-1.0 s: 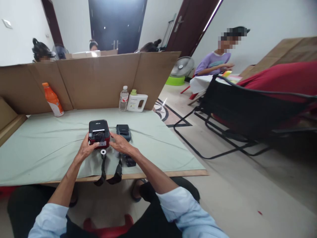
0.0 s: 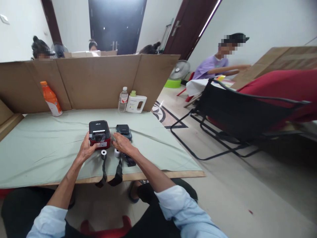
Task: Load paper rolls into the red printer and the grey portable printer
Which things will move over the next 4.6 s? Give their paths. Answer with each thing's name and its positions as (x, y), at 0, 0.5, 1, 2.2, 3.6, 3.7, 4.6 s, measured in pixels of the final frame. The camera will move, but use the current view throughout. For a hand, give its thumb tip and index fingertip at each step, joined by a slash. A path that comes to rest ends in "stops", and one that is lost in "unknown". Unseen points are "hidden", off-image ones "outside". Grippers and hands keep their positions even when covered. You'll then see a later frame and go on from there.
left hand: (99, 143)/(94, 130) (92, 165)/(92, 153) (90, 166)/(91, 155) (91, 138)/(95, 137) (94, 130)/(92, 123) (95, 131)/(92, 123) (95, 134)/(93, 123)
right hand: (113, 142)/(111, 138) (143, 157)/(143, 148) (145, 162)/(144, 153) (105, 140)/(99, 139) (106, 140)/(100, 139) (106, 140)/(100, 140) (105, 142)/(99, 141)

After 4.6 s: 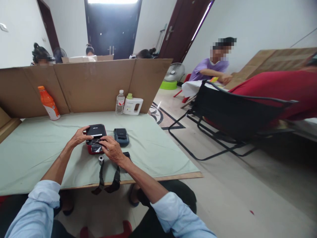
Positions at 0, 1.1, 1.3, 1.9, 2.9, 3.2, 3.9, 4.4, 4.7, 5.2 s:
red printer with black lid: (96, 138) (96, 138) (96, 138) (96, 138) (97, 138) (97, 138) (97, 135) (99, 131) stops
black paper roll with white rim: hidden hidden hidden hidden hidden hidden (96, 139) (96, 132) (94, 128) (90, 123)
left hand: (93, 137)/(91, 126) (91, 136)/(90, 127) (91, 135)/(90, 128) (91, 136)/(90, 129) (90, 146)/(90, 141) (90, 146)/(90, 142) (91, 145)/(94, 136) (94, 136)/(94, 133) (95, 132)/(95, 132) (91, 131)/(91, 131)
right hand: (102, 146)/(97, 144) (103, 145)/(98, 144) (103, 145)/(98, 144) (103, 145)/(98, 144) (104, 144)/(100, 142) (104, 144)/(101, 143) (103, 144)/(99, 136) (96, 127)/(99, 132) (96, 121)/(101, 126) (93, 115)/(101, 121)

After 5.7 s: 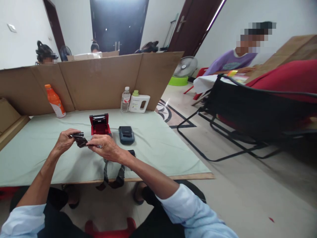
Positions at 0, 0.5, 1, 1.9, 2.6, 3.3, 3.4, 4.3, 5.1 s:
black paper roll with white core: (106, 157) (106, 157) (106, 157) (106, 157) (106, 157) (106, 157) (106, 157) (101, 151) (100, 136)
black paper roll with white rim: (78, 138) (84, 144) (126, 144) (150, 152) (142, 149) (132, 150) (131, 150) hidden (130, 152)
left hand: (75, 137)/(81, 134) (79, 144)/(86, 140) (121, 144)/(129, 144) (130, 150)/(136, 147) (126, 148)/(132, 146) (124, 145)/(127, 143) (116, 143)/(120, 144) (102, 153)/(108, 150) (94, 134)/(99, 129)
right hand: (89, 146)/(86, 148) (95, 167)/(92, 169) (151, 174)/(145, 174) (150, 150)/(147, 152) (142, 148)/(138, 148) (131, 148)/(127, 147) (132, 148)/(128, 146) (119, 159)/(114, 149) (111, 145)/(103, 144)

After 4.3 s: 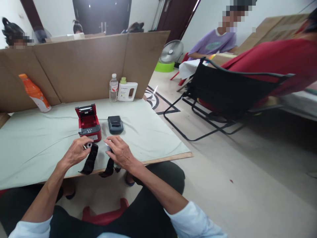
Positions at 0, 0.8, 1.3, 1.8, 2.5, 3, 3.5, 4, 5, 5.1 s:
black paper roll with white core: (89, 145) (87, 130) (89, 128) (88, 130) (88, 130) hidden hidden hidden hidden hidden
left hand: (90, 147)/(95, 143) (80, 129)/(85, 123) (83, 127)/(87, 122) (78, 120)/(75, 108) (79, 126)/(81, 120) (82, 140)/(84, 128) stops
right hand: (107, 150)/(102, 142) (98, 138)/(90, 138) (97, 138)/(89, 135) (94, 140)/(88, 136) (93, 140)/(88, 138) (92, 141)/(88, 139) (91, 141)/(88, 140) (96, 138)/(91, 128) stops

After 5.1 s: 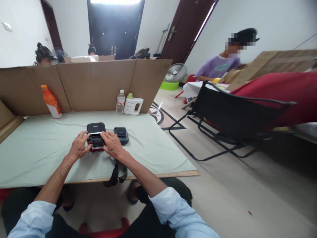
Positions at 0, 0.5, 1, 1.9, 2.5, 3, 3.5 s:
left hand: (90, 145)/(92, 135) (90, 145)/(91, 135) (90, 145)/(90, 135) (90, 144)/(90, 135) (77, 163)/(76, 155) (75, 171)/(76, 163) (89, 145)/(87, 131)
right hand: (103, 145)/(99, 135) (103, 144)/(100, 134) (104, 146)/(101, 135) (143, 147)/(140, 144) (147, 152)/(143, 151) (147, 153)/(143, 153) (106, 141)/(105, 131)

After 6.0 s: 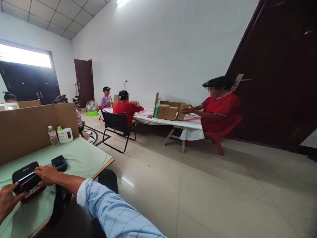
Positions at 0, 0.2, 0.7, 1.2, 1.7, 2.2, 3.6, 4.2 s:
red printer with black lid: (29, 181) (29, 181) (28, 181) (28, 182) (32, 185) (33, 186) (34, 184) (11, 192)
right hand: (36, 185)/(34, 177) (36, 186)/(34, 176) (36, 185)/(34, 177) (37, 187)/(33, 177) (40, 190)/(34, 179) (40, 183)/(35, 178) (43, 183)/(39, 177) (16, 199)/(17, 187)

